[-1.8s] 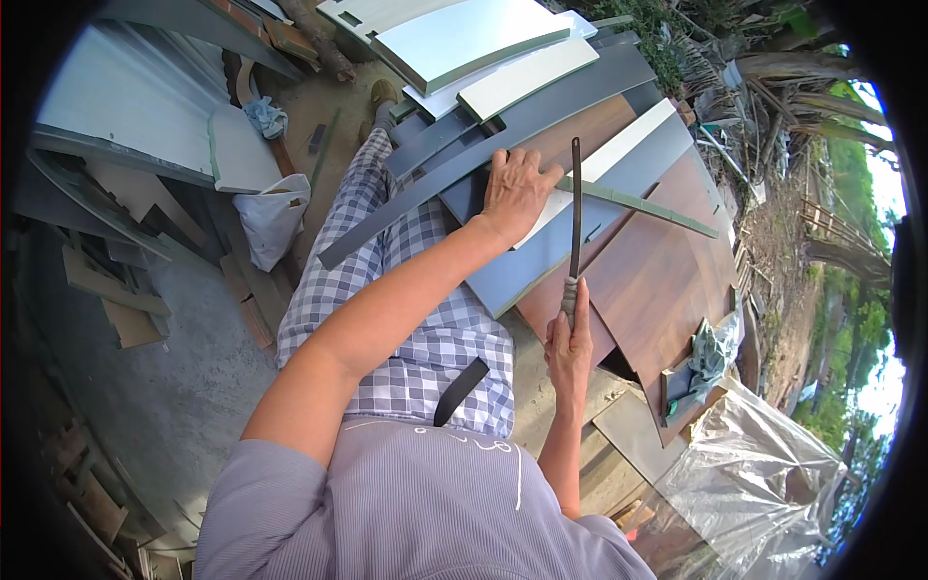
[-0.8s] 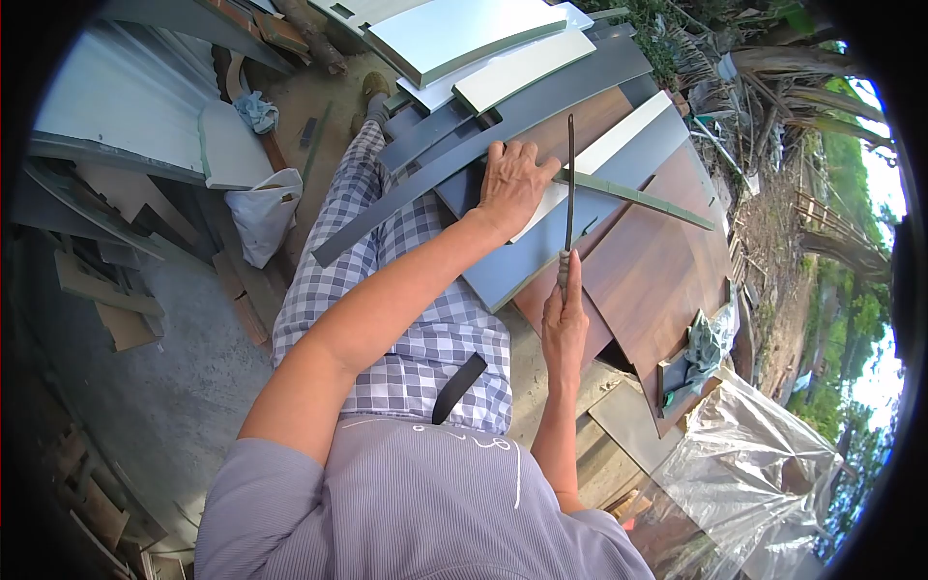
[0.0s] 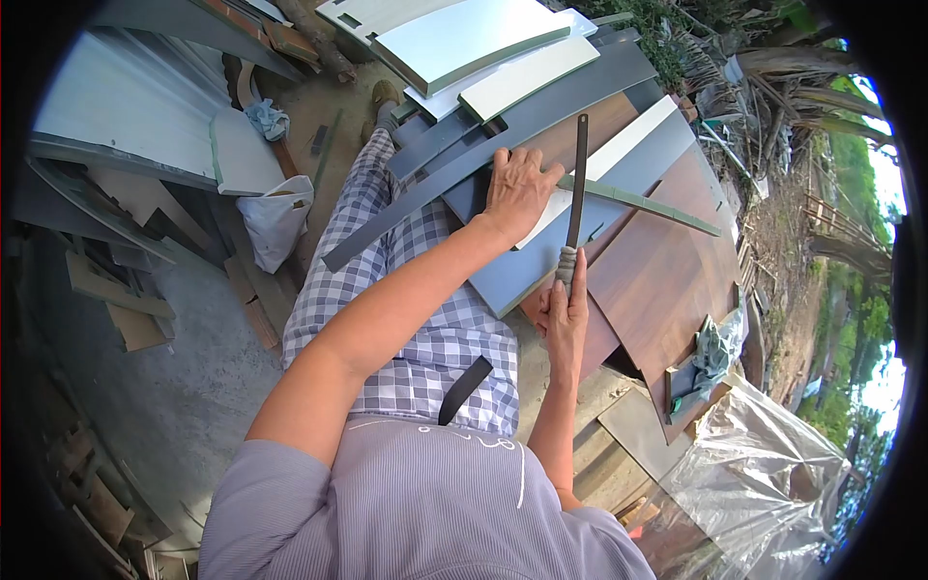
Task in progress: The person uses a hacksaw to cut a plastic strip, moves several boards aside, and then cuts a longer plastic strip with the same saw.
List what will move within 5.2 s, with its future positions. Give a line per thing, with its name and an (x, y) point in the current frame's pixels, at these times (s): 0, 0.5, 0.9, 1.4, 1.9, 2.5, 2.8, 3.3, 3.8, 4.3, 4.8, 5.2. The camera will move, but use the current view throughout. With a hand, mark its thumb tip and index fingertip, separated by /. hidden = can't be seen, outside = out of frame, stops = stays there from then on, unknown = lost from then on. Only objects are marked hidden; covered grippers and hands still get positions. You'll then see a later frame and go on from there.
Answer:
hacksaw blade with wrapped handle: (576, 212) (577, 216) (579, 202) (578, 207) (587, 202) (577, 204) (581, 202) (578, 201) (577, 199) (578, 178) (577, 174) (583, 182)
right hand: (558, 282)/(581, 252) (559, 287)/(583, 258) (566, 268)/(587, 240) (565, 276)/(587, 246) (572, 267)/(593, 239) (561, 274)/(585, 244) (564, 273)/(587, 241) (563, 271)/(584, 241) (564, 271)/(586, 238) (568, 246)/(588, 211) (564, 240)/(586, 206) (571, 250)/(587, 220)

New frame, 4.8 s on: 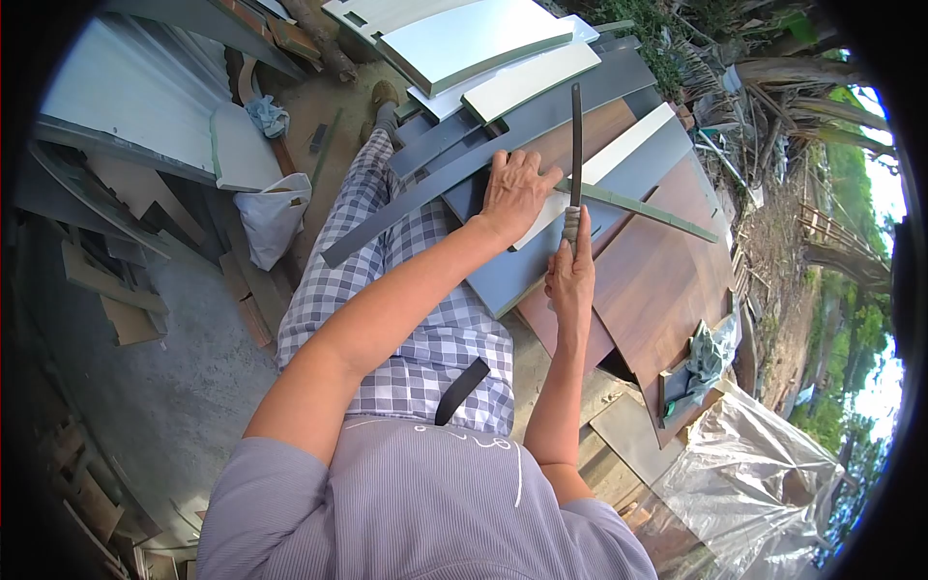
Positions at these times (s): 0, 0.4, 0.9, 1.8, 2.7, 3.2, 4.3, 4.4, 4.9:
right hand: (563, 242)/(584, 209) (570, 252)/(585, 223) (559, 262)/(582, 232) (564, 257)/(582, 220) (561, 263)/(580, 226) (564, 250)/(583, 212) (562, 255)/(581, 217) (562, 248)/(578, 210) (561, 267)/(581, 228)

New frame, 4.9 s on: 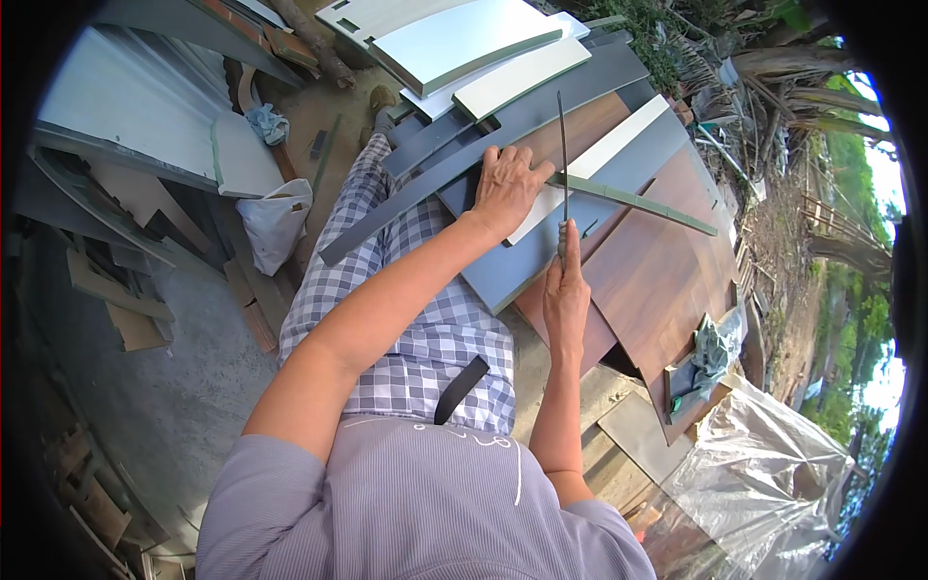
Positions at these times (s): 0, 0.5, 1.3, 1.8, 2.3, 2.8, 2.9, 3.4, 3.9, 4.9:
hacksaw blade with wrapped handle: (566, 187) (564, 214) (583, 211) (566, 210) (566, 207) (564, 190) (566, 204) (569, 208) (571, 222) (554, 239)
thin green strip: (632, 200) (631, 200) (630, 202) (631, 202) (631, 201) (630, 201) (630, 202) (604, 195) (619, 205) (622, 206)
left hand: (533, 180)/(541, 172) (533, 180)/(540, 173) (532, 182)/(541, 173) (534, 182)/(539, 174) (533, 182)/(538, 176) (533, 180)/(539, 175) (534, 182)/(541, 176) (500, 191)/(503, 155) (534, 214)/(534, 196) (528, 210)/(527, 202)
right hand: (557, 260)/(576, 221) (554, 292)/(571, 254) (565, 284)/(589, 251) (557, 284)/(576, 247) (558, 281)/(576, 242) (560, 263)/(575, 225) (559, 281)/(576, 240) (558, 282)/(576, 244) (557, 303)/(575, 267) (543, 315)/(563, 279)

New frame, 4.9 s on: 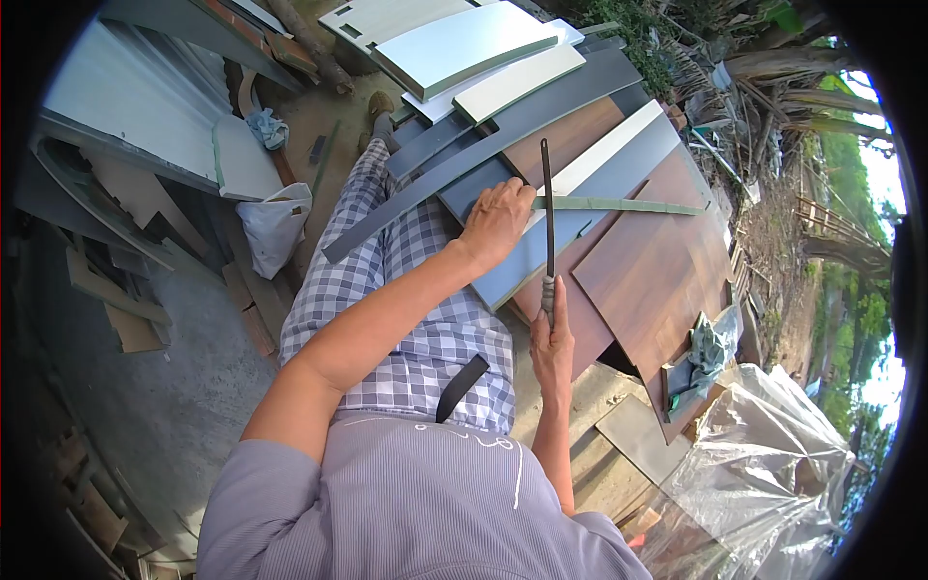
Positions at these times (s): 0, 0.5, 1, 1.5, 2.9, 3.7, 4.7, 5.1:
hacksaw blade with wrapped handle: (551, 238) (550, 231) (549, 204) (548, 196) (549, 205) (549, 235) (550, 206) (548, 194)
right hand: (542, 312)/(560, 277) (542, 306)/(560, 271) (544, 278)/(558, 240) (543, 271)/(559, 233) (541, 282)/(558, 243) (541, 310)/(557, 273) (541, 283)/(558, 247) (540, 267)/(560, 231)

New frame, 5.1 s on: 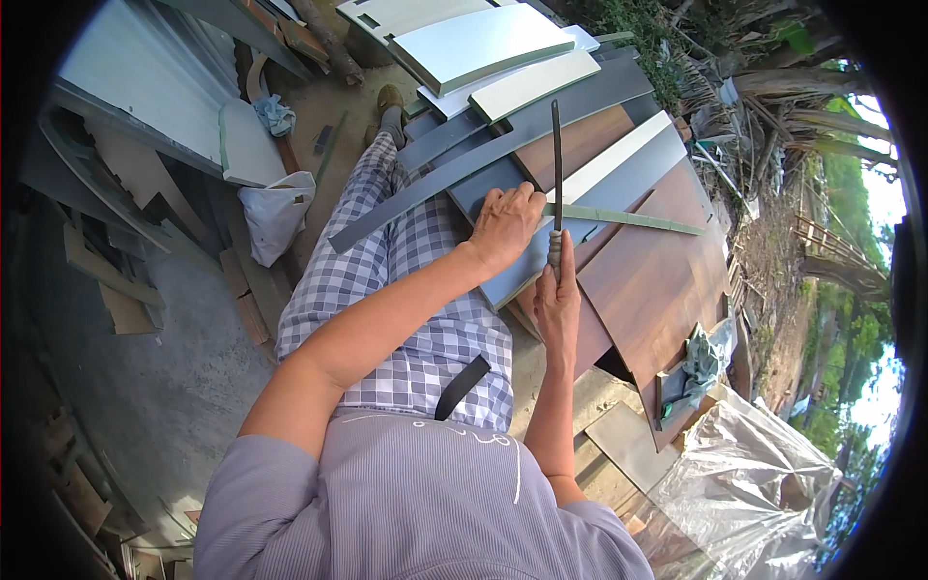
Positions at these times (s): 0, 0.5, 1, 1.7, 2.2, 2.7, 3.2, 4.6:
hacksaw blade with wrapped handle: (558, 197) (559, 211) (559, 214) (559, 206) (559, 214) (558, 226) (573, 221) (593, 217)
thin green strip: (622, 217) (623, 219) (626, 220) (624, 222) (625, 221) (626, 220) (666, 280) (657, 251)
left hand: (536, 219)/(537, 206) (536, 219)/(537, 204) (534, 213)/(535, 210) (536, 213)/(535, 210) (534, 213)/(535, 210) (532, 212)/(535, 209) (551, 223)/(550, 210) (542, 280)/(545, 266)
right hand: (547, 269)/(568, 234) (547, 286)/(565, 252) (547, 289)/(563, 255) (547, 280)/(565, 246) (544, 290)/(561, 258) (543, 301)/(563, 268) (558, 291)/(578, 255) (575, 278)/(593, 248)

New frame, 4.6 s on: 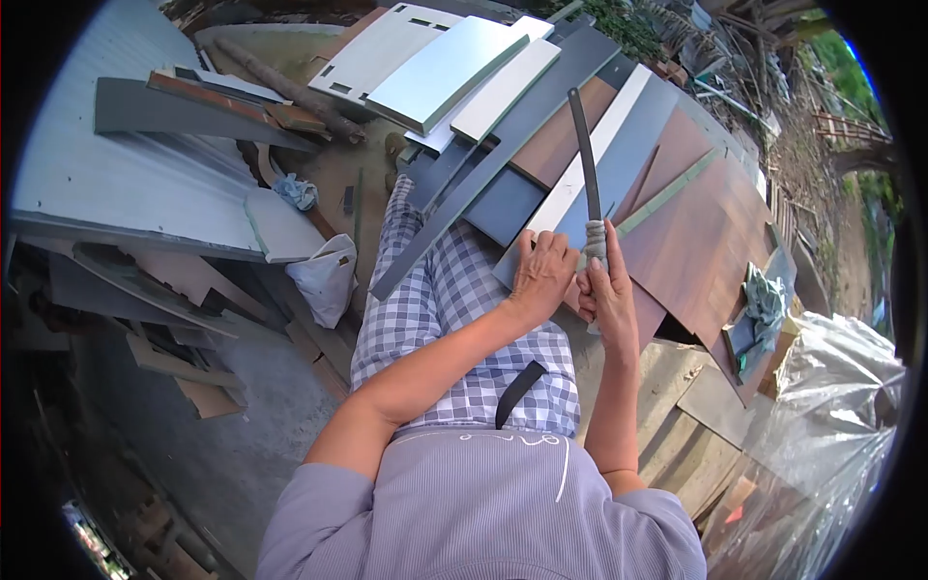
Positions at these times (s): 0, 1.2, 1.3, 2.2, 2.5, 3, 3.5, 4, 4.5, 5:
hacksaw blade with wrapped handle: (593, 196) (634, 158) (634, 155) (658, 175) (659, 175) (673, 188) (672, 189) (649, 174) (589, 179) (488, 254)
thin green strip: (648, 209) (675, 220) stops
long dark gray board with wide end: (497, 157) (556, 160) (559, 162) (634, 227) (624, 244) stops
short white board: (506, 88) (506, 88) (506, 88) (506, 88) (506, 88) (567, 128) (618, 182) stops
long gray strip with marked white edge: (452, 157) (452, 157) (452, 157) (452, 157) (452, 157) (452, 157) (452, 157) (490, 106) (509, 145) (491, 165)
left hand: (570, 271)/(568, 257) (480, 287)/(465, 260) (485, 292)/(470, 264) (569, 317)/(558, 288) (551, 207)/(541, 168) (541, 192)/(533, 149) (584, 227)/(567, 167) (443, 188)/(414, 186) (433, 247)/(431, 268) (432, 271)/(421, 253)
right hand: (594, 260)/(605, 226) (605, 225)/(602, 217) (605, 226)/(603, 217) (629, 233)/(632, 217) (631, 233)/(634, 220) (646, 235)/(645, 220) (635, 244)/(637, 230) (618, 235)/(618, 229) (588, 254)/(593, 234) (542, 318)/(526, 277)

